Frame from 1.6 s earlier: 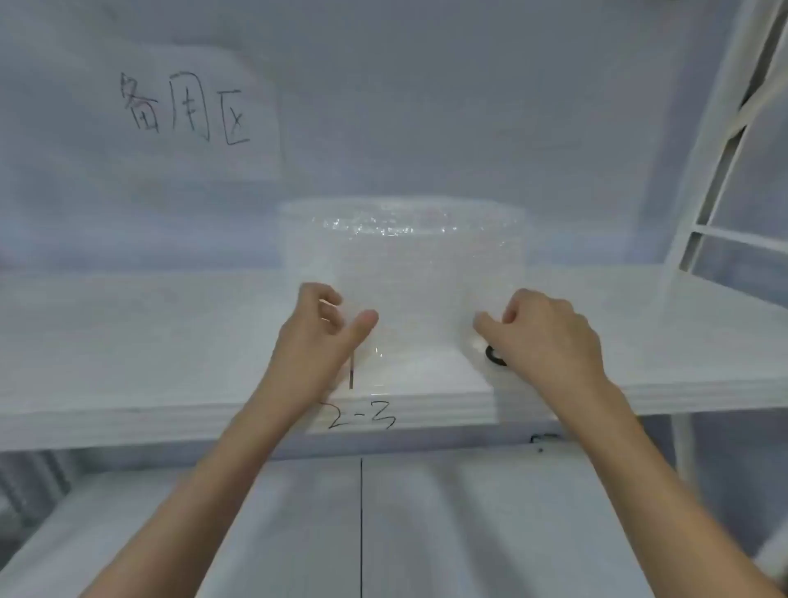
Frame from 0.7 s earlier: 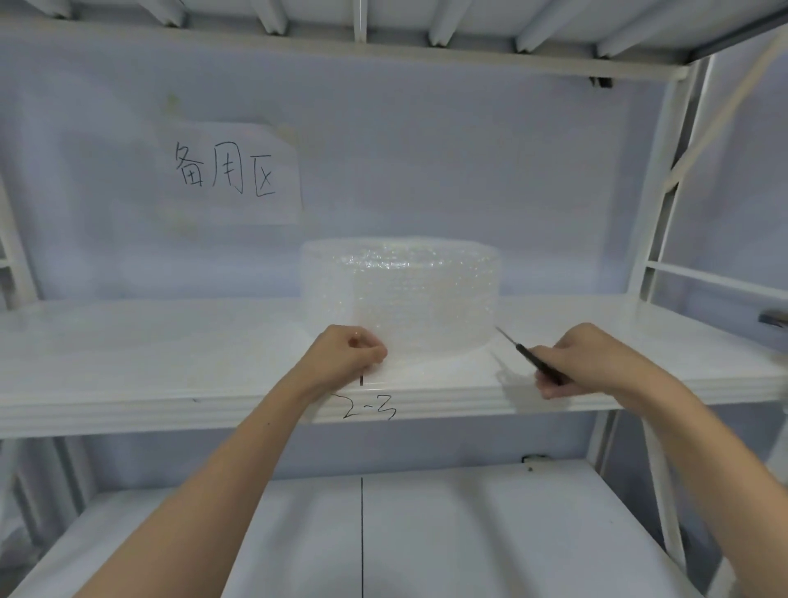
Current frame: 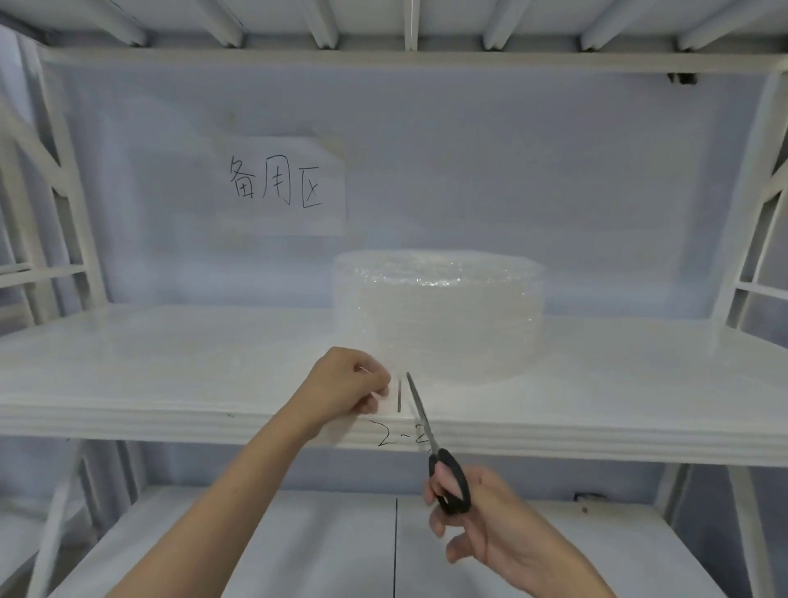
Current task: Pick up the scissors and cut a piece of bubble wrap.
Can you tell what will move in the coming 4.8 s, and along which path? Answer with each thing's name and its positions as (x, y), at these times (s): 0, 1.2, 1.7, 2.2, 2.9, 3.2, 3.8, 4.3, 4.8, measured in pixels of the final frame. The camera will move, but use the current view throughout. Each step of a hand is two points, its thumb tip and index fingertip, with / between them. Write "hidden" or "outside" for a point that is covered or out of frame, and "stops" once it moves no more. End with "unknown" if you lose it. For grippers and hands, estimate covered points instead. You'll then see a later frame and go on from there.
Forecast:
black-handled scissors: (437, 454) (387, 422) (382, 407) (386, 402) (378, 387) (378, 381) (383, 369) (377, 361) (375, 350)
left hand: (381, 378)/(385, 386) (364, 385)/(362, 396) (367, 354)/(370, 376) (372, 372)/(371, 381) (372, 386)/(367, 396) (359, 334)/(366, 365) (372, 341)/(373, 356) (368, 354)/(368, 368) (368, 369)/(366, 380)
right hand: (420, 472)/(432, 500) (373, 415)/(380, 460) (366, 410)/(370, 453) (374, 401)/(376, 444) (365, 379)/(370, 425) (364, 383)/(370, 423) (371, 365)/(376, 408) (363, 364)/(371, 403) (359, 352)/(366, 393)

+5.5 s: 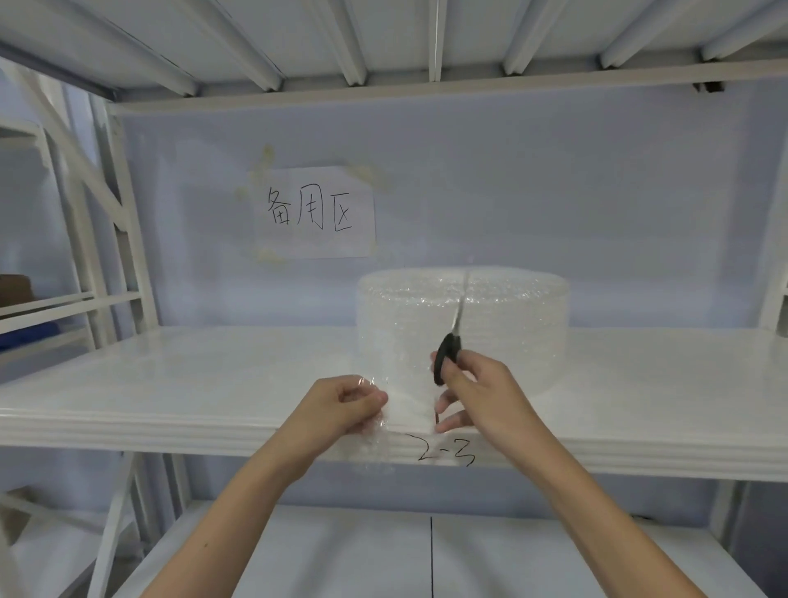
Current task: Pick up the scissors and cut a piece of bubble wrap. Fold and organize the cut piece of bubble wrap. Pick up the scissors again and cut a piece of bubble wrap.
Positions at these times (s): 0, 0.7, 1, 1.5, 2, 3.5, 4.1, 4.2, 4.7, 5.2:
black-handled scissors: (452, 338) (558, 395) (560, 401) (560, 401) (560, 401) (560, 401) (559, 399) (563, 400) (607, 418) (512, 483)
cut piece of bubble wrap: (368, 423) (401, 398) (383, 398) (316, 390) (290, 393) (266, 392) stops
left hand: (385, 395)/(385, 408) (421, 380)/(424, 393) (399, 376)/(404, 386) (331, 370)/(340, 358) (316, 378)/(328, 370) (299, 365)/(305, 369) (418, 369)/(401, 362) (419, 376)/(418, 375) (435, 384)/(429, 379) (436, 391)/(439, 402)
right hand: (433, 357)/(425, 374) (563, 381)/(586, 389) (414, 377)/(409, 378) (361, 373)/(356, 368) (350, 366)/(341, 368) (335, 359)/(333, 370) (565, 389)/(588, 403) (566, 399)/(590, 402) (605, 420)/(645, 445) (499, 512)/(499, 524)

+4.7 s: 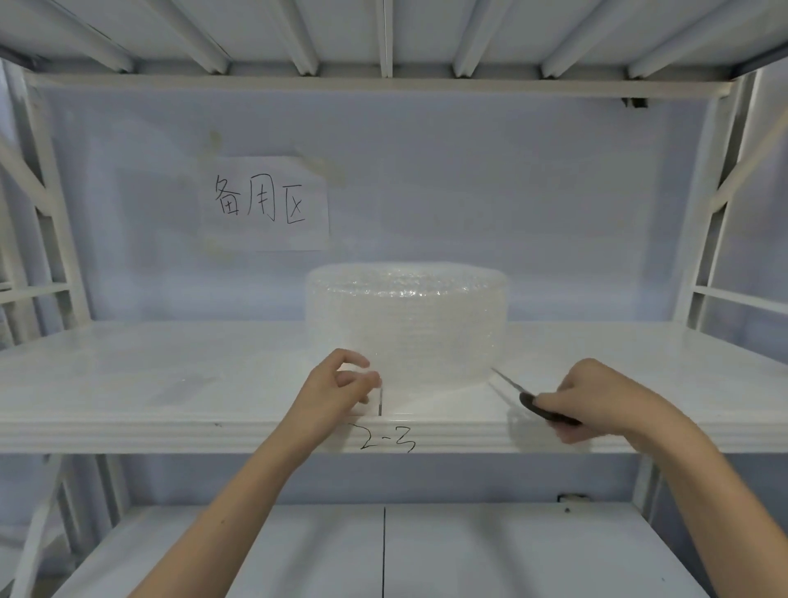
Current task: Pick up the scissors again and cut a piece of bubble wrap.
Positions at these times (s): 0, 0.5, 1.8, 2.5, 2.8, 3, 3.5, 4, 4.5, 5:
black-handled scissors: (532, 401) (444, 464) (385, 428) (381, 411) (385, 402) (383, 393) (382, 392) (374, 374) (370, 360) (359, 354)
cut piece of bubble wrap: hidden hidden hidden hidden hidden hidden hidden (344, 393) (344, 402) (330, 419)
left hand: (377, 373)/(372, 369) (378, 380)/(382, 391) (360, 394)/(363, 400) (359, 360)/(364, 385) (368, 379)/(370, 389) (367, 379)/(370, 390) (358, 350)/(362, 362) (359, 363)/(361, 377) (363, 375)/(361, 389) (346, 394)/(343, 411)
right hand: (531, 403)/(563, 423) (430, 491)/(431, 503) (376, 428)/(383, 462) (370, 415)/(376, 451) (376, 400)/(381, 440) (371, 393)/(375, 432) (364, 388)/(376, 430) (364, 371)/(368, 410) (354, 361)/(355, 398) (338, 356)/(345, 398)

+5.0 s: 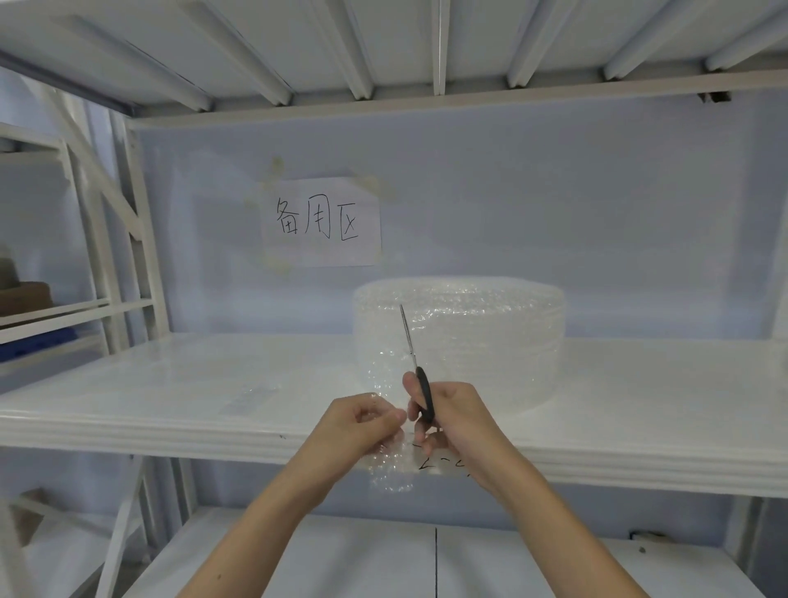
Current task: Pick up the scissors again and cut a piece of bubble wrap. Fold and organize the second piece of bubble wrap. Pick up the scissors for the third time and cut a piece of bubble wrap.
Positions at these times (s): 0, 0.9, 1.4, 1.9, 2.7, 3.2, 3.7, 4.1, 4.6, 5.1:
black-handled scissors: (419, 372) (570, 412) (584, 415) (584, 415) (584, 415) (584, 415) (584, 415) (584, 415) (587, 414) (587, 451)
cut piece of bubble wrap: (390, 438) (428, 427) (395, 414) (356, 399) (327, 406) (279, 403) (287, 401) stops
left hand: (405, 413)/(403, 430) (439, 390)/(441, 402) (399, 379)/(412, 392) (340, 380)/(351, 368) (311, 403)/(305, 383) (256, 410)/(252, 400) (256, 401)/(258, 396) (372, 386)/(373, 384) (444, 405)/(447, 404) (433, 410)/(441, 418)
right hand: (399, 375)/(405, 418) (589, 397)/(600, 413) (404, 379)/(403, 377) (371, 375)/(363, 372) (333, 378)/(337, 372) (293, 380)/(299, 383) (311, 367)/(308, 379) (493, 373)/(501, 389) (592, 417)/(625, 422) (593, 460)/(605, 488)

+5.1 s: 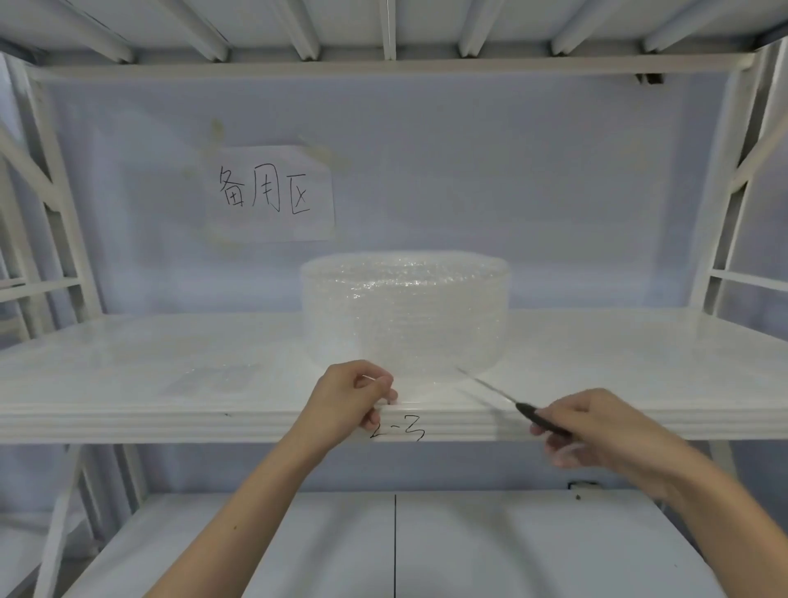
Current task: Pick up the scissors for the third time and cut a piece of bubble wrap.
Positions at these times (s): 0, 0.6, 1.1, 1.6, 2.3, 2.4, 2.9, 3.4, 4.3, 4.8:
black-handled scissors: (524, 409) (412, 488) (379, 423) (377, 418) (371, 402) (371, 402) (373, 379) (368, 363) (367, 333) (464, 320)
cut piece of bubble wrap: hidden hidden hidden hidden hidden hidden (341, 399) (340, 400) (337, 452) (339, 460)
left hand: (383, 380)/(390, 387) (345, 377)/(354, 387) (342, 378)/(345, 385) (346, 387)/(350, 397) (347, 357)/(352, 377) (349, 349)/(353, 369) (355, 366)/(359, 376) (358, 375)/(356, 391) (357, 450)/(356, 460) (358, 431)/(356, 440)
right hand: (529, 417)/(538, 441) (391, 482)/(405, 528) (373, 417)/(375, 457) (367, 420)/(375, 456) (357, 403)/(366, 442) (354, 404)/(366, 441) (359, 380)/(360, 416) (353, 366)/(354, 403) (346, 334)/(359, 372) (442, 335)/(436, 351)

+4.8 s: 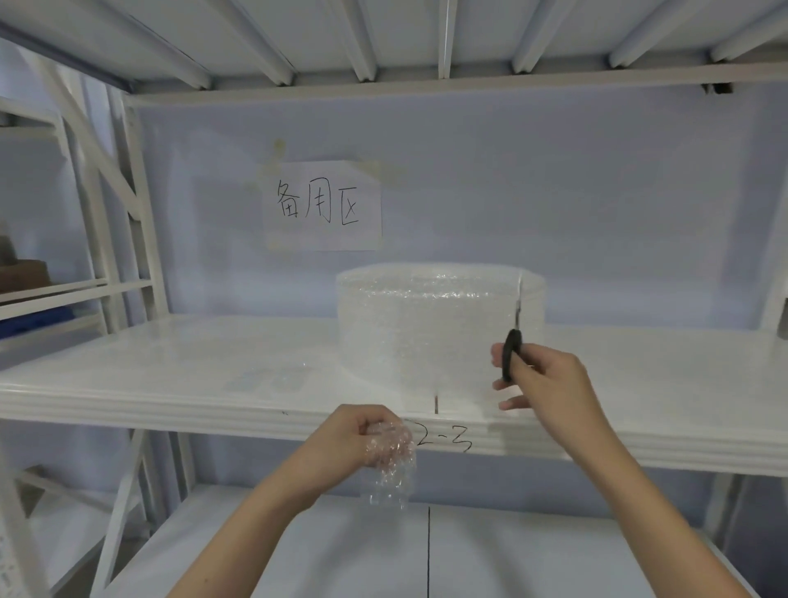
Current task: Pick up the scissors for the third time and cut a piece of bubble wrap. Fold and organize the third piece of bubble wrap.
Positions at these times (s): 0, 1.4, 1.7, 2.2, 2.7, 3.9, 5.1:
black-handled scissors: (515, 334) (578, 387) (578, 387) (578, 387) (578, 387) (578, 387) hidden
cut piece of bubble wrap: (392, 464) (403, 406) (376, 403) (368, 376) (367, 383) (228, 354) (250, 353)
left hand: (410, 437)/(408, 445) (421, 382)/(418, 392) (396, 380)/(390, 392) (355, 355)/(366, 342) (344, 361)/(364, 352) (218, 360)/(223, 368) (229, 360)/(240, 360)
right hand: (495, 348)/(489, 364) (418, 385)/(404, 345) (388, 377)/(376, 370) (385, 357)/(380, 352) (383, 363)/(374, 356) (247, 337)/(245, 336) (265, 337)/(268, 343)

